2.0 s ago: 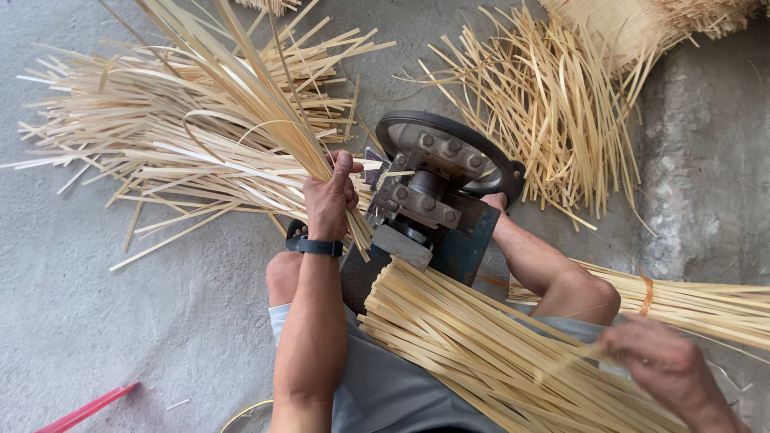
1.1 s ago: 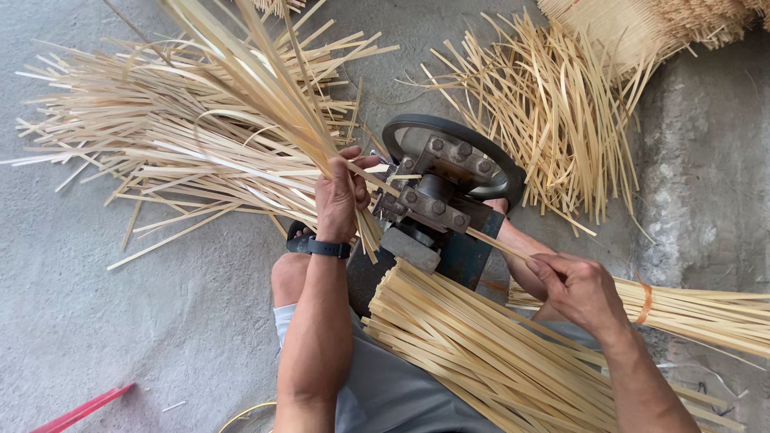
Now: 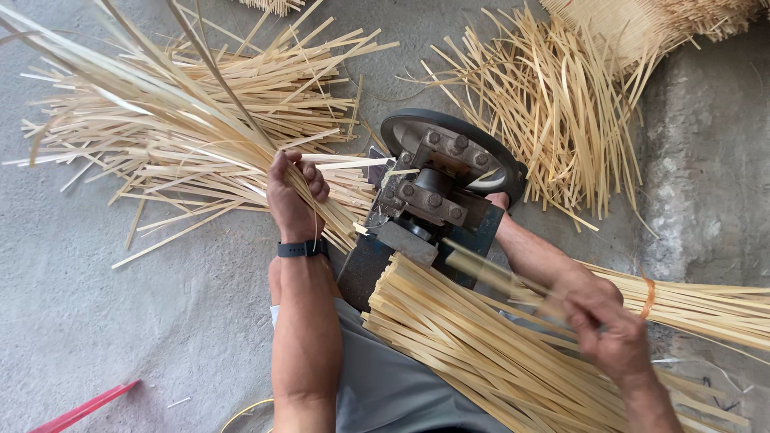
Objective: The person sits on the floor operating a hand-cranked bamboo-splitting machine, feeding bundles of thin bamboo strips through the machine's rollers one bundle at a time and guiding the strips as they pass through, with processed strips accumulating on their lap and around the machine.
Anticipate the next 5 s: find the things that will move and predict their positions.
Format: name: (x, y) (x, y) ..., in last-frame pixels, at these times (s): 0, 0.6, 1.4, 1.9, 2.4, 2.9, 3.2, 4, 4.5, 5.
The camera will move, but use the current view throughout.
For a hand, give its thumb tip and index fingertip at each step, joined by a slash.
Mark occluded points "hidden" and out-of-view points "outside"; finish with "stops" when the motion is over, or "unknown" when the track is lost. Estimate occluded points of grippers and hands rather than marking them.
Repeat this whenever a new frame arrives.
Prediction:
bunch of split bamboo strips: (217, 125) (239, 110) (233, 115) (242, 111) (250, 111) (241, 117) (259, 114) (265, 111) (272, 114) (250, 117)
thin bamboo strip: (577, 313) (579, 279) hidden hidden hidden hidden hidden hidden hidden hidden
thin bamboo strip: hidden hidden (607, 295) (535, 246) hidden hidden hidden hidden hidden hidden
thin bamboo strip: hidden hidden hidden hidden (615, 294) (544, 260) (339, 159) hidden hidden hidden
thin bamboo strip: hidden hidden hidden hidden hidden hidden (551, 338) (581, 282) hidden hidden
thin bamboo strip: hidden hidden hidden hidden hidden hidden hidden hidden (548, 341) (593, 318)
left hand: (276, 154)/(297, 156) (319, 150)/(321, 150) (295, 146)/(311, 146) (309, 145)/(313, 150) (319, 143)/(334, 153) (302, 148)/(310, 157) (318, 145)/(325, 152) (327, 147)/(332, 146) (327, 147)/(332, 152) (302, 146)/(315, 148)
right hand: (564, 308)/(562, 298) (536, 270)/(538, 254) (589, 295)/(590, 282) (516, 308)/(518, 297) (616, 299)/(620, 288) (517, 297)/(521, 283) (517, 330)/(517, 325) (488, 269)/(489, 254) (510, 320)/(510, 316) (578, 305)/(579, 298)

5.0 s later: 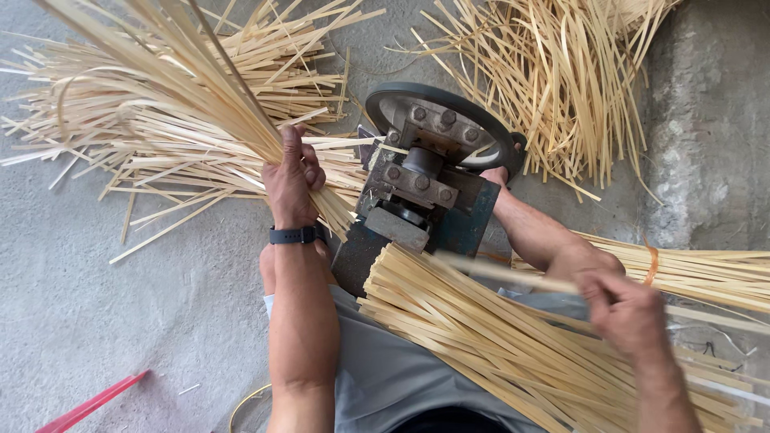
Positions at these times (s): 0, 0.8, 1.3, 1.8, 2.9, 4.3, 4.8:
bunch of split bamboo strips: (231, 101) (253, 98) (253, 96) (258, 95) (256, 94) (264, 98) (265, 95)
thin bamboo strip: (596, 291) (469, 208) hidden hidden hidden hidden hidden
thin bamboo strip: hidden (548, 314) (571, 285) (580, 248) hidden hidden hidden
thin bamboo strip: hidden hidden hidden hidden hidden (550, 311) (600, 254)
left hand: (288, 130)/(303, 131) (316, 130)/(322, 129) (315, 131)/(320, 131) (320, 132)/(324, 129) (319, 131)/(325, 130) (330, 134)/(330, 125) (330, 134)/(331, 127)
right hand: (580, 278)/(581, 271) (501, 303)/(503, 300) (547, 286)/(545, 279) (508, 254)/(515, 236) (486, 256)/(482, 245) (498, 289)/(500, 283) (580, 244)/(588, 246)

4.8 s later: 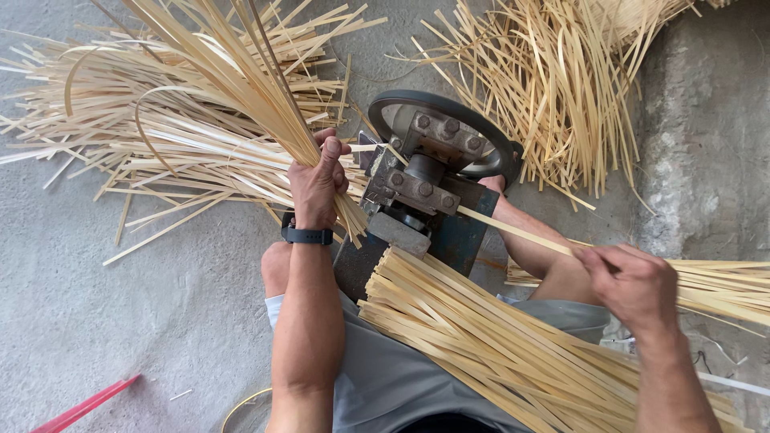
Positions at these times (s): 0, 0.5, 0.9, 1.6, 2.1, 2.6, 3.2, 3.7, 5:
bunch of split bamboo strips: (267, 99) (267, 100) (269, 101) (271, 102) (271, 98) (272, 98) (275, 100) (231, 109) (272, 102)
thin bamboo strip: (596, 262) (514, 223) hidden hidden hidden hidden hidden hidden hidden
thin bamboo strip: hidden (545, 322) (580, 299) (512, 221) hidden hidden hidden hidden hidden
thin bamboo strip: hidden hidden hidden hidden (547, 318) (597, 262) (377, 173) hidden hidden
left hand: (331, 139)/(332, 132) (331, 139)/(331, 132) (333, 139)/(334, 134) (335, 137)/(337, 130) (329, 133)/(338, 134) (331, 136)/(337, 134) (337, 134)/(345, 134) (289, 134)/(314, 130) (339, 137)/(345, 133)
right hand: (576, 252)/(584, 254) (477, 299)/(482, 287) (541, 283)/(540, 279) (489, 291)/(489, 279) (508, 303)/(509, 299) (569, 258)/(575, 245) (519, 286)/(526, 275) (511, 312)/(510, 308) (510, 317)/(510, 308)

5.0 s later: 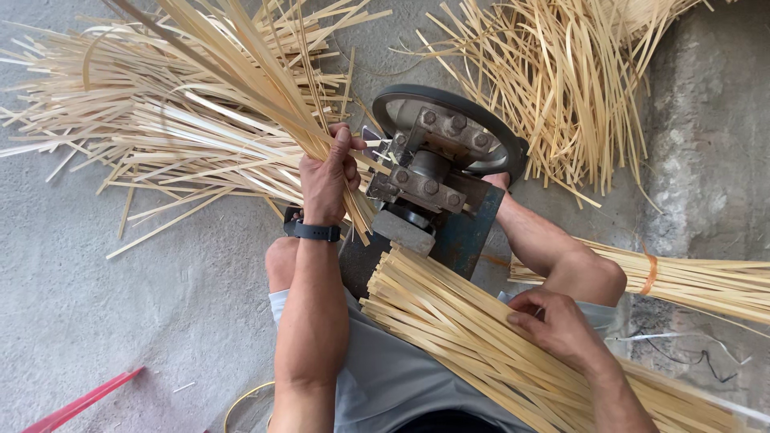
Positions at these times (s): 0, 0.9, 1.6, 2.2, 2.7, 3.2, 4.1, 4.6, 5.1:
bunch of split bamboo strips: (274, 96) (261, 103) (252, 99) (258, 97) (267, 93) (251, 97) (269, 93) (240, 97) (241, 98)
thin bamboo strip: hidden (574, 311) (534, 223) hidden hidden hidden hidden hidden hidden
thin bamboo strip: hidden hidden hidden (599, 265) (508, 218) hidden hidden hidden hidden
thin bamboo strip: hidden hidden hidden hidden hidden (574, 304) (555, 246) hidden hidden
thin bamboo strip: hidden hidden hidden hidden hidden hidden hidden (600, 288) (566, 250)
left hand: (342, 132)/(348, 128) (322, 129)/(331, 127) (311, 130)/(322, 130) (323, 131)/(328, 129) (333, 129)/(343, 131) (322, 126)/(336, 134) (331, 125)/(344, 135) (307, 128)/(317, 127) (315, 134)/(314, 129)
right hand: (512, 314)/(512, 305) (546, 304)/(544, 294) (494, 285)/(498, 272) (572, 260)/(566, 252) (510, 278)/(511, 260) (543, 295)/(543, 284) (552, 254)/(562, 239) (588, 283)/(587, 279) (540, 244)/(545, 231)

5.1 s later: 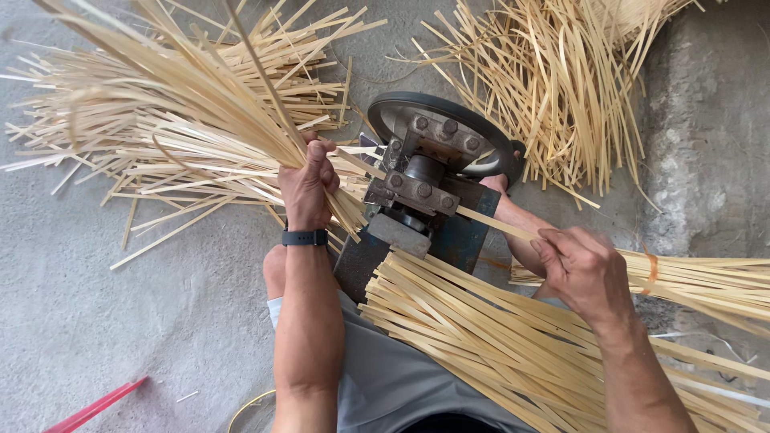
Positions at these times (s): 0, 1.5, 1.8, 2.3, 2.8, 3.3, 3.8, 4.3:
bunch of split bamboo strips: (241, 108) (236, 115) (256, 107) (258, 108) (227, 118) (216, 116) (235, 113) (239, 113)
thin bamboo strip: hidden (614, 263) (530, 236) hidden hidden hidden hidden hidden
thin bamboo strip: hidden hidden hidden hidden (580, 307) (606, 259) (539, 226) hidden
left hand: (313, 141)/(312, 137) (304, 140)/(305, 131) (331, 141)/(322, 136) (326, 135)/(338, 140) (283, 137)/(300, 137) (281, 134)/(294, 146) (293, 133)/(298, 148) (298, 136)/(301, 147)
right hand: (539, 245)/(544, 232) (609, 268)/(614, 258) (548, 256)/(559, 234) (521, 303)/(523, 295) (547, 302)/(546, 295) (603, 258)/(604, 249) (491, 289)/(494, 271) (579, 268)/(578, 263)

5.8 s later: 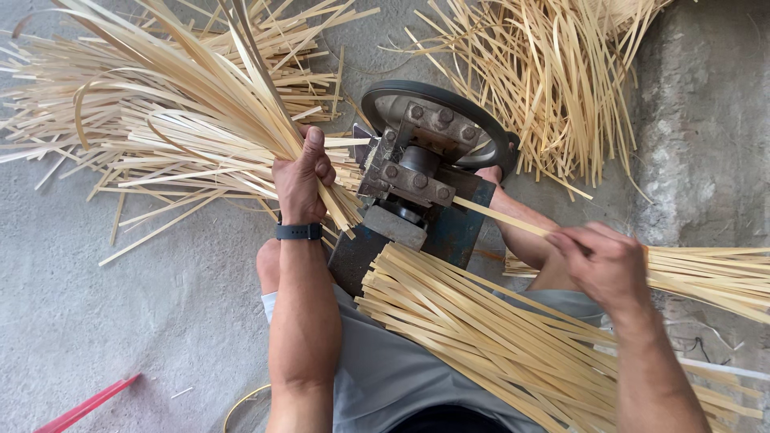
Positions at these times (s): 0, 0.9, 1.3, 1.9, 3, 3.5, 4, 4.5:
bunch of split bamboo strips: (241, 101) (252, 100) (254, 102) (243, 100) (244, 103) (253, 97) (239, 98) (215, 106)
thin bamboo strip: hidden (589, 250) (510, 214) hidden hidden hidden hidden hidden
thin bamboo strip: hidden hidden hidden hidden (585, 274) (501, 219) hidden hidden
thin bamboo strip: hidden hidden hidden hidden hidden hidden (567, 294) (551, 237)
left hand: (316, 130)/(310, 134) (331, 135)/(320, 128) (332, 137)/(321, 129) (307, 127)/(312, 133) (314, 130)/(313, 135) (337, 138)/(323, 126) (307, 126)/(316, 128) (284, 127)/(291, 134)
right hand: (550, 239)/(556, 233) (560, 246)/(562, 236) (471, 270)/(472, 257) (567, 247)/(569, 234) (559, 273)/(556, 264) (480, 262)/(479, 254) (528, 290)/(523, 283) (504, 230)/(505, 223)

